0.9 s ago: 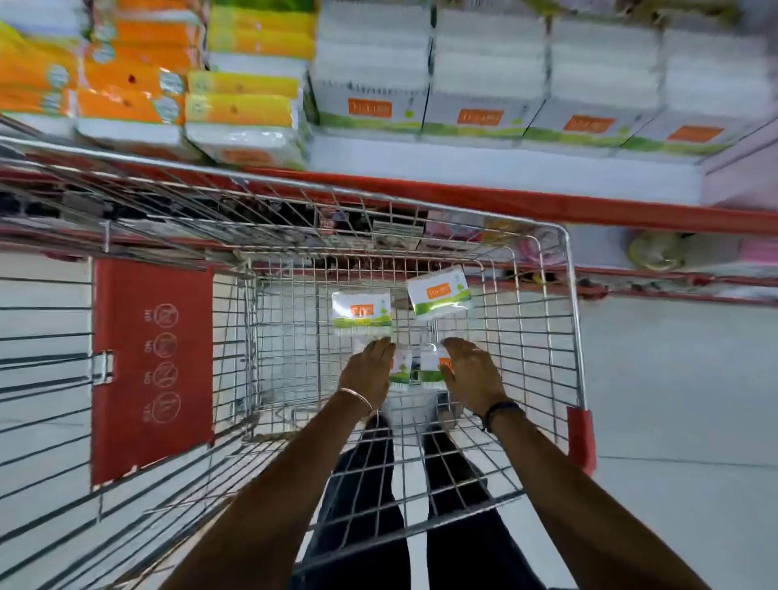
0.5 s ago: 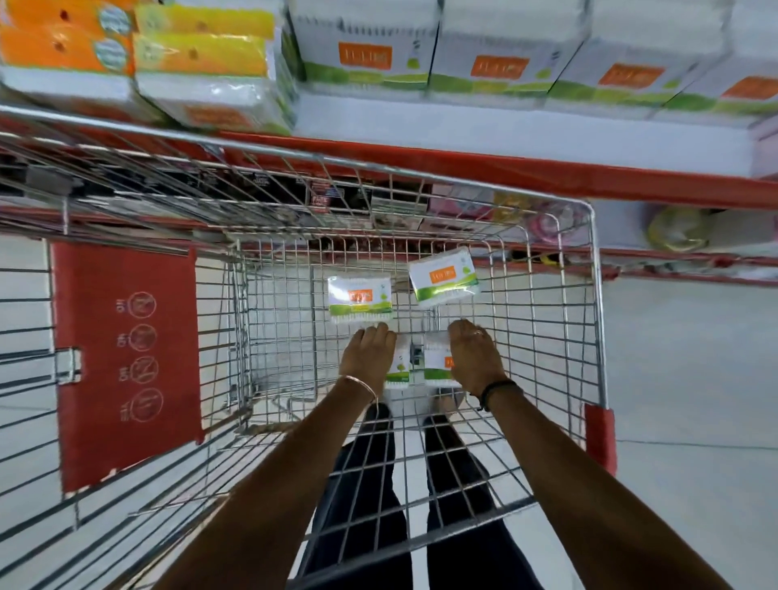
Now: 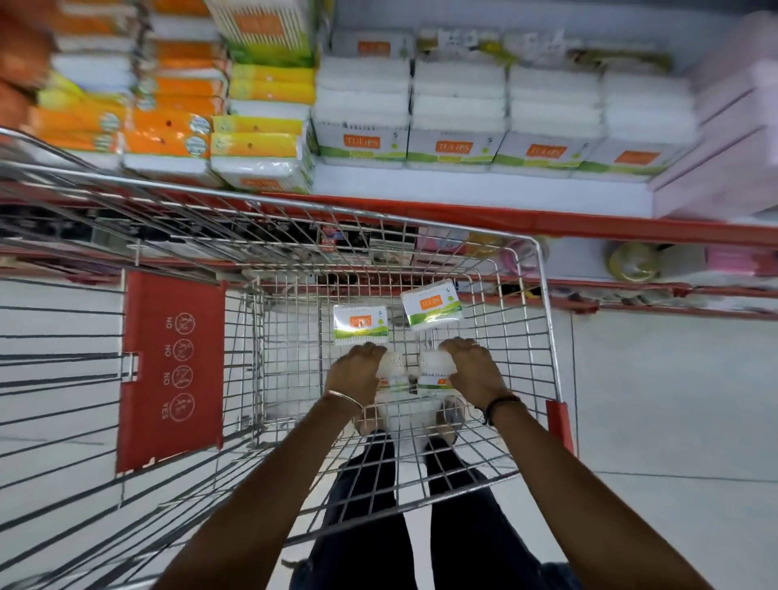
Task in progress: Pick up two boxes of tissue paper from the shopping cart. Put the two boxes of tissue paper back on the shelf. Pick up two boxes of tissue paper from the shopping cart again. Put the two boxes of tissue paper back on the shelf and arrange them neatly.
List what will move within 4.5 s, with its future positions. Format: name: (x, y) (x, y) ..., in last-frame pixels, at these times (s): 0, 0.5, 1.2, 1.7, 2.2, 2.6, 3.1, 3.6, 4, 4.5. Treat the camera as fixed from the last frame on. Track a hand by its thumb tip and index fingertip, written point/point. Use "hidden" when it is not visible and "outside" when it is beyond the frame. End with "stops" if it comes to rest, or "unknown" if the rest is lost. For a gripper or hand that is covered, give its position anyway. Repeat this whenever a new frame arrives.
white tissue pack with orange and green label: (379, 370) (370, 255) (366, 159) stops
white tissue pack with orange and green label: (444, 370) (467, 273) (454, 168) (453, 167) (461, 169) stops
white tissue pack with orange and green label: (360, 324) (360, 324) (360, 324) (360, 324) (360, 324) (364, 319) (366, 333) (390, 320) (484, 264) (611, 182)
white tissue pack with orange and green label: (432, 304) (432, 304) (432, 304) (432, 304) (432, 304) (426, 305) (432, 329) (456, 320) (572, 266) (687, 168)
left hand: (371, 378)/(383, 346) (358, 266)/(370, 214) (351, 170)/(378, 116) (358, 195)/(374, 156) (362, 291)/(368, 279) (364, 334)/(356, 290) (353, 338)/(358, 312) (371, 330)/(386, 295) (447, 273)/(476, 215) (557, 224)/(603, 159)
right hand: (457, 378)/(441, 348) (482, 294)/(467, 241) (471, 184)/(455, 132) (453, 182)/(456, 137) (430, 288)/(433, 266) (425, 320)/(422, 280) (437, 332)/(430, 302) (471, 327)/(455, 291) (588, 281)/(580, 226) (713, 184)/(701, 123)

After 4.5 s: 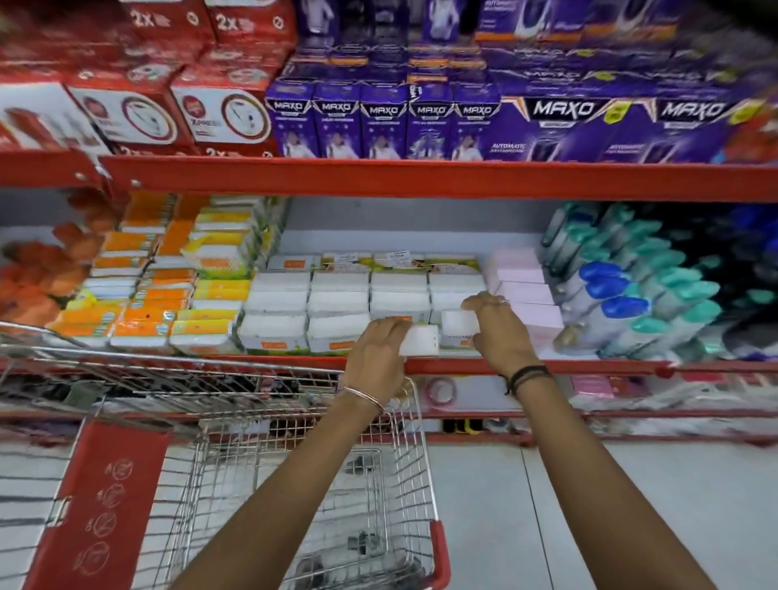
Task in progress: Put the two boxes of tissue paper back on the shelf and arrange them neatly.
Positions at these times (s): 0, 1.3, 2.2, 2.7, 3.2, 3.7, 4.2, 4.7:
white tissue pack with orange and green label: (411, 341) (403, 329) stops
left hand: (388, 368)/(406, 328) (395, 318)/(385, 340) (317, 333)/(319, 356) (271, 320)/(264, 340) (270, 321)/(269, 330) (262, 279)/(252, 280) (287, 293)/(284, 270) (294, 288)/(291, 270)
right hand: (482, 338)/(465, 304) (466, 326)/(471, 343) (410, 343)/(406, 356) (329, 323)/(344, 339) (327, 319)/(349, 338) (338, 290)/(345, 300) (311, 299)/(326, 275) (346, 289)/(361, 268)

